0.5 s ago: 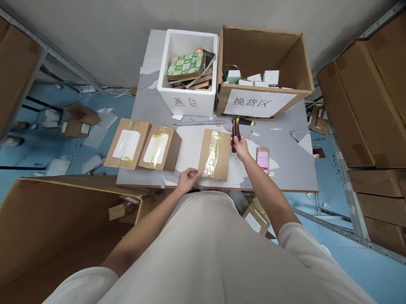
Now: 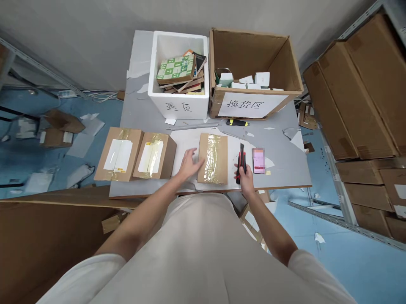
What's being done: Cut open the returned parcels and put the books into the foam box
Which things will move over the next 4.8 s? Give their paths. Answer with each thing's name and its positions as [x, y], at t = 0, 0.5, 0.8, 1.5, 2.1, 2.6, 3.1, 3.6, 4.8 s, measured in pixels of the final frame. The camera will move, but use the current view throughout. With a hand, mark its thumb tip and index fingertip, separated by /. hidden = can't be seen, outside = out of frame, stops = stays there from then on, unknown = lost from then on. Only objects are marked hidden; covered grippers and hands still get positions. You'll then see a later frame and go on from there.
taped brown cardboard parcel: [213, 159] [211, 157] [205, 158] [205, 158] [204, 160] [205, 160] [206, 160] [206, 159] [205, 154]
red and black utility knife: [241, 163] [241, 166] [236, 146] [241, 168] [243, 170] [241, 183] [249, 168] [239, 162] [237, 173]
left hand: [203, 159]/[197, 148] [193, 145]/[192, 141] [188, 169]/[179, 158] [206, 175]/[200, 151] [207, 176]/[201, 152] unknown
right hand: [240, 165]/[239, 164] [240, 168]/[240, 167] [235, 148]/[236, 146] [242, 174]/[242, 163] [245, 179]/[242, 166] [243, 188]/[239, 177] [251, 177]/[255, 167] [237, 167]/[243, 157] [220, 146]/[218, 140]

